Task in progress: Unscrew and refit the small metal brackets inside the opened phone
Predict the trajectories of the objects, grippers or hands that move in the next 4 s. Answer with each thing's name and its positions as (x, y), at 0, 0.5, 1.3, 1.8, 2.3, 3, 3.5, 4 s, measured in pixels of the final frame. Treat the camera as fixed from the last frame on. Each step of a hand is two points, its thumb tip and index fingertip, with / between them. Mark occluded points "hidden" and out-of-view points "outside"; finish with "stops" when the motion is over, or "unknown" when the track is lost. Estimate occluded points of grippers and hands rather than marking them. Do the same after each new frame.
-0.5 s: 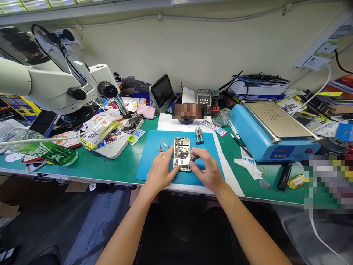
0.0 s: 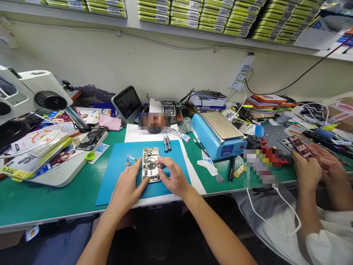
grey precision screwdriver: (161, 166) (160, 166) (161, 163) (160, 161) (160, 163) (160, 164) (159, 162) (151, 162)
right hand: (161, 169)/(156, 159) (162, 169)/(156, 158) (159, 167)/(157, 153) (159, 167)/(159, 153) (159, 167)/(161, 153) (158, 168)/(160, 154) (159, 167)/(160, 154) (150, 168)/(149, 156)

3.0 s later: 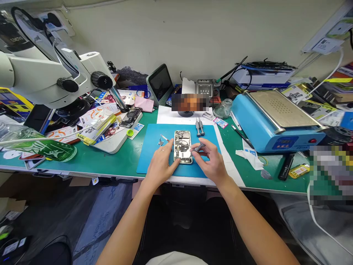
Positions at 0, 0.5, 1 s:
grey precision screwdriver: (196, 149) (196, 147) (187, 146)
right hand: (194, 153)/(197, 139) (195, 152)/(198, 139) (185, 152)/(185, 139)

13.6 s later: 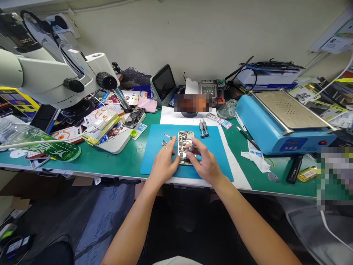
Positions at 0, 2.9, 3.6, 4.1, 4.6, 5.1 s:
grey precision screwdriver: (189, 146) (225, 239) (197, 162) (197, 163) (198, 165) (200, 163)
right hand: (189, 153)/(190, 138) (193, 241)/(178, 188) (190, 162)/(188, 159) (192, 162)/(189, 160) (194, 162)/(188, 160) (200, 159)/(191, 157)

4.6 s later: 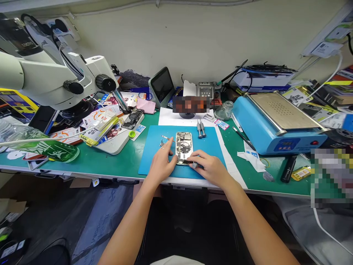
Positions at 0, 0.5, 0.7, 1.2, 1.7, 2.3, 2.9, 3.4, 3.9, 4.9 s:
grey precision screwdriver: (195, 165) (197, 163) (206, 155) (207, 151) (206, 152) (206, 153) (207, 153) (208, 150) (222, 157) (225, 161)
cigarette in gold holder: (165, 138) (166, 138) (166, 138) (166, 138) (166, 139) (142, 185) (130, 194) (120, 202) (170, 137) (169, 139)
small black and silver phone part: (189, 162) (189, 160) (197, 149) (199, 148) (199, 149) (200, 148) stops
left hand: (174, 155)/(173, 137) (174, 155)/(173, 138) (174, 155)/(173, 137) (174, 155)/(174, 138) (174, 154)/(174, 140) (147, 198)/(149, 193) unknown
right hand: (192, 163)/(185, 160) (197, 159)/(188, 158) (203, 152)/(195, 148) (206, 151)/(199, 147) (204, 150)/(199, 146) (203, 151)/(198, 148) (203, 151)/(198, 148) (204, 151)/(200, 143) (209, 151)/(208, 144) (219, 160)/(211, 156)

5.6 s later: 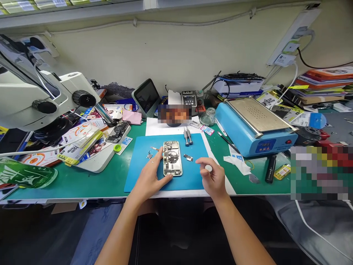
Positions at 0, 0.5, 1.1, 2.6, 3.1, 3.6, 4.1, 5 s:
grey precision screwdriver: (208, 169) (205, 171) (204, 173) (201, 162) (205, 165) (206, 166) (206, 165) (187, 162)
left hand: (169, 173)/(161, 146) (170, 173)/(162, 146) (170, 173)/(162, 146) (170, 173)/(162, 146) (164, 172)/(163, 146) (165, 168)/(163, 146) stops
right hand: (199, 168)/(195, 163) (195, 170)/(195, 173) (193, 176)/(193, 170) (198, 164)/(194, 158) (200, 166)/(199, 154) (200, 171)/(206, 154) (201, 171)/(205, 154) (186, 166)/(189, 152)

